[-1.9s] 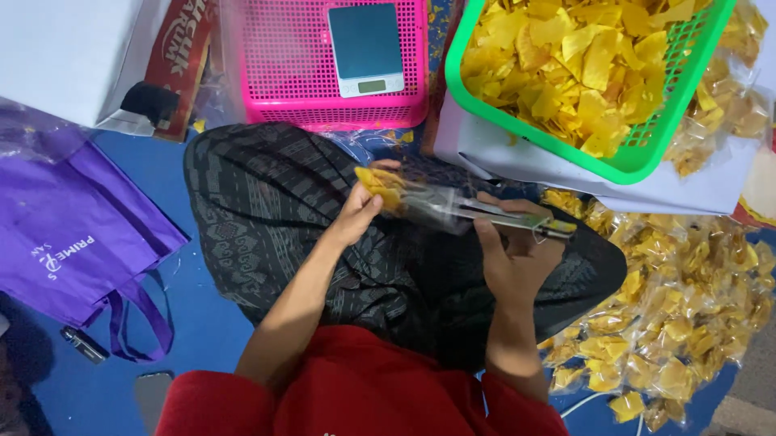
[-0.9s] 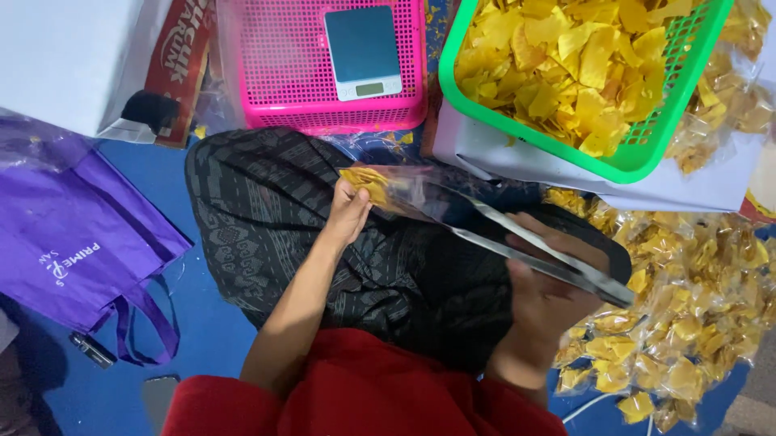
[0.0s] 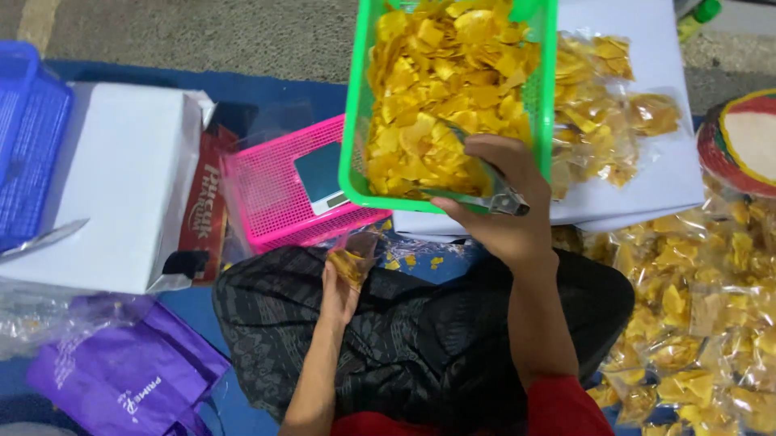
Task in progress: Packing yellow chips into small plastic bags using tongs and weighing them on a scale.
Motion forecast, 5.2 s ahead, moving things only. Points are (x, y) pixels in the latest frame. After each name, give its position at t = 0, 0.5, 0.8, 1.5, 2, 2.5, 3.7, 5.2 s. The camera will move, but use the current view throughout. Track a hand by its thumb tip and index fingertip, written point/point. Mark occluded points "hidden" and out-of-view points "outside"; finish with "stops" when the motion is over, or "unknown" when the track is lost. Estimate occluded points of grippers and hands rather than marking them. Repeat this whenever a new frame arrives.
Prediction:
metal tongs: (483, 182) (503, 173) (522, 181) (536, 181) (527, 200) (511, 205) (516, 186) (442, 237)
left hand: (330, 264)/(344, 250) (331, 262)/(344, 248) (333, 263)/(345, 245) (321, 258)/(331, 247) (319, 260)/(331, 249) (316, 259)/(325, 247) (317, 260)/(328, 250) (291, 274)/(317, 254)
right hand: (437, 200)/(468, 150) (468, 190)/(506, 154) (488, 191)/(531, 161) (516, 186)/(553, 168) (495, 216)/(538, 178) (487, 217)/(513, 195) (497, 192)/(524, 171) (435, 248)/(445, 221)

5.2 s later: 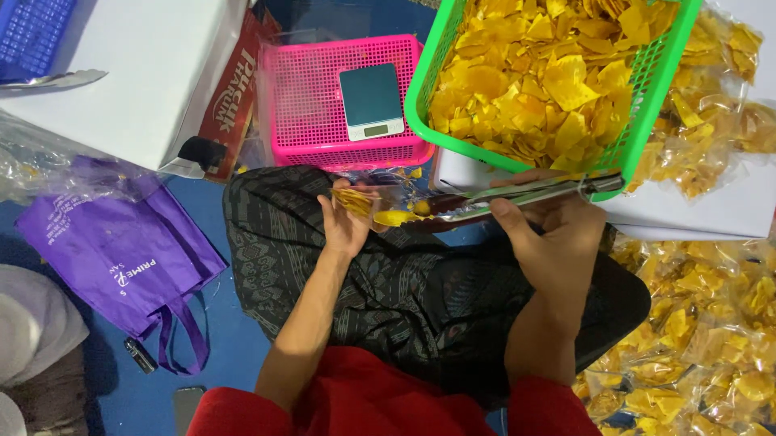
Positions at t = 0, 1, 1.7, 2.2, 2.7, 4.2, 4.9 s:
metal tongs: (509, 199) (463, 207) (427, 191) (433, 188) (456, 176) (428, 182) (443, 183)
small clear plastic bag of yellow chips: (363, 201) (380, 205) (376, 199) (377, 199) (380, 190) (378, 191) (372, 193)
left hand: (316, 197)/(345, 184) (352, 192)/(368, 183) (346, 189)/(366, 178) (346, 188)/(365, 178) (360, 186)/(369, 172) (370, 194)/(370, 170) (361, 193)/(363, 171)
right hand: (498, 209)/(518, 182) (433, 216)/(453, 193) (405, 202)/(418, 185) (405, 192)/(424, 182) (420, 181)/(439, 179) (401, 187)/(416, 183) (409, 184)/(427, 176)

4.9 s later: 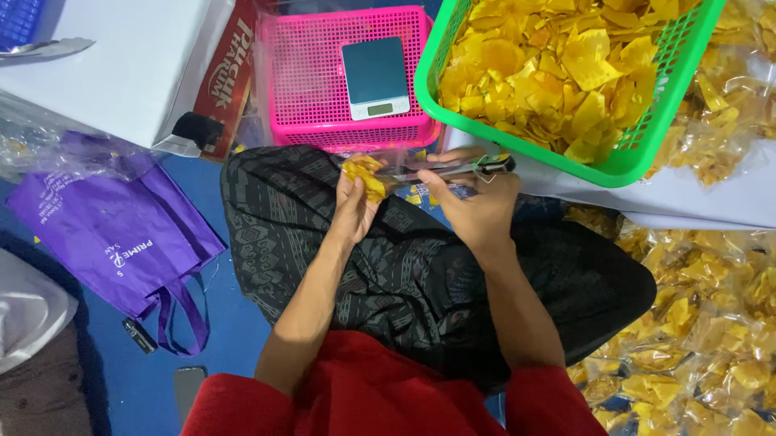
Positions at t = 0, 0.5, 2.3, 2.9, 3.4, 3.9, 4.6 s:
metal tongs: (449, 168) (435, 161) (606, 100) (606, 100) (606, 100) (606, 100) (606, 87)
small clear plastic bag of yellow chips: (371, 177) (374, 182) (371, 177) (379, 166) (382, 162) (370, 168) (382, 170)
left hand: (360, 176)/(362, 153) (371, 183)/(369, 157) (338, 169)/(362, 159) (347, 154)/(372, 143) (347, 154)/(371, 140) (342, 161)/(366, 152) (347, 150)/(370, 152)
right hand: (415, 171)/(435, 162) (422, 169)/(436, 158) (770, 383)/outside outside outside (632, 187)/(748, 146) (562, 99)/(638, 55)

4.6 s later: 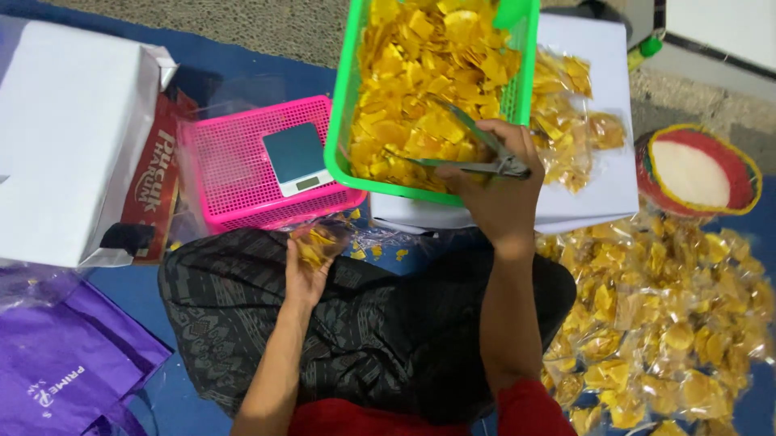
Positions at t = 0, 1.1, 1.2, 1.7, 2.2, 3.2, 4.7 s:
metal tongs: (470, 150) (527, 63) (516, 63) (555, 79) (499, 240) (393, 258) (426, 266)
small clear plastic bag of yellow chips: (320, 242) (333, 246) (334, 248) (326, 246) (315, 254) (320, 257) (314, 258)
left hand: (284, 231)/(307, 228) (304, 243)/(319, 228) (304, 243)/(319, 228) (299, 244)/(314, 232) (286, 251)/(309, 236) (298, 260)/(307, 238) (291, 259)/(300, 245)
right hand: (437, 165)/(477, 129) (524, 60)/(548, 90) (502, 62)/(528, 88) (592, 73)/(571, 96) (524, 244)/(509, 231) (381, 255)/(414, 265) (416, 272)/(435, 271)

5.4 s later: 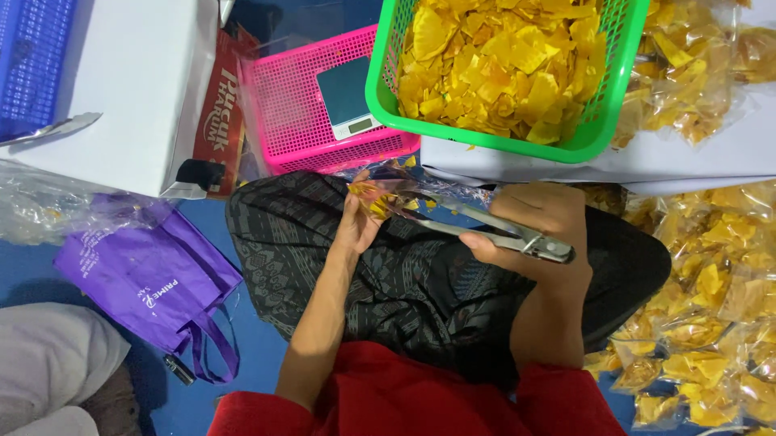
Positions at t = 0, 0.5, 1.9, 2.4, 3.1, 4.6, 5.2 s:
metal tongs: (475, 223) (463, 223) (430, 208) (423, 207) (439, 196) (450, 189) (584, 187)
right hand: (459, 238)/(494, 240) (441, 233)/(487, 236) (408, 215)/(452, 225) (402, 208)/(447, 222) (425, 203)/(465, 217) (436, 194)/(472, 207) (641, 192)/(617, 194)

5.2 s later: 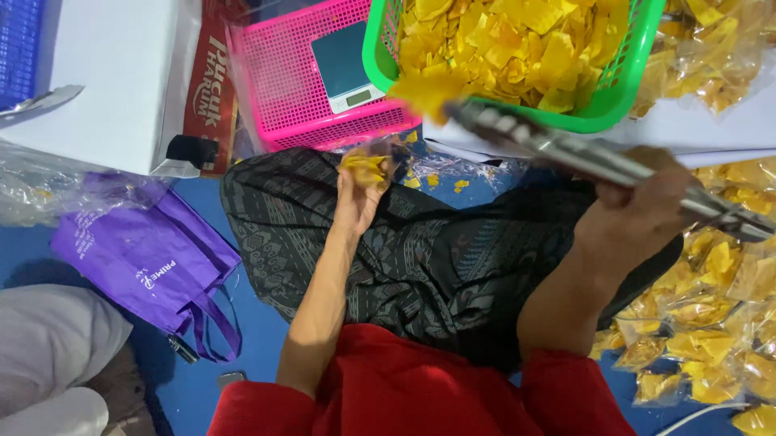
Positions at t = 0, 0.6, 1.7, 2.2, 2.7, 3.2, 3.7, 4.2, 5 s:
metal tongs: (600, 163) (595, 118) (570, 197) (511, 198) (504, 178) (615, 103) (609, 96) (621, 54) (671, 44)
small clear plastic bag of yellow chips: (367, 167) (363, 160) (398, 195) (401, 196) (395, 188) (396, 164) (392, 158) (392, 158) (323, 64)
left hand: (345, 171)/(359, 147) (358, 168)/(354, 148) (371, 204)/(399, 177) (372, 204)/(403, 175) (373, 198)/(398, 165) (372, 175)/(386, 146) (385, 172)/(377, 135) (400, 173)/(378, 143) (342, 73)/(317, 44)
right hand: (664, 168)/(635, 170) (642, 132)/(646, 128) (557, 211)/(598, 214) (477, 216)/(521, 205) (487, 180)/(513, 187) (665, 114)/(644, 135) (648, 103)/(659, 71) (645, 84)/(701, 39) (428, 208)/(446, 173)

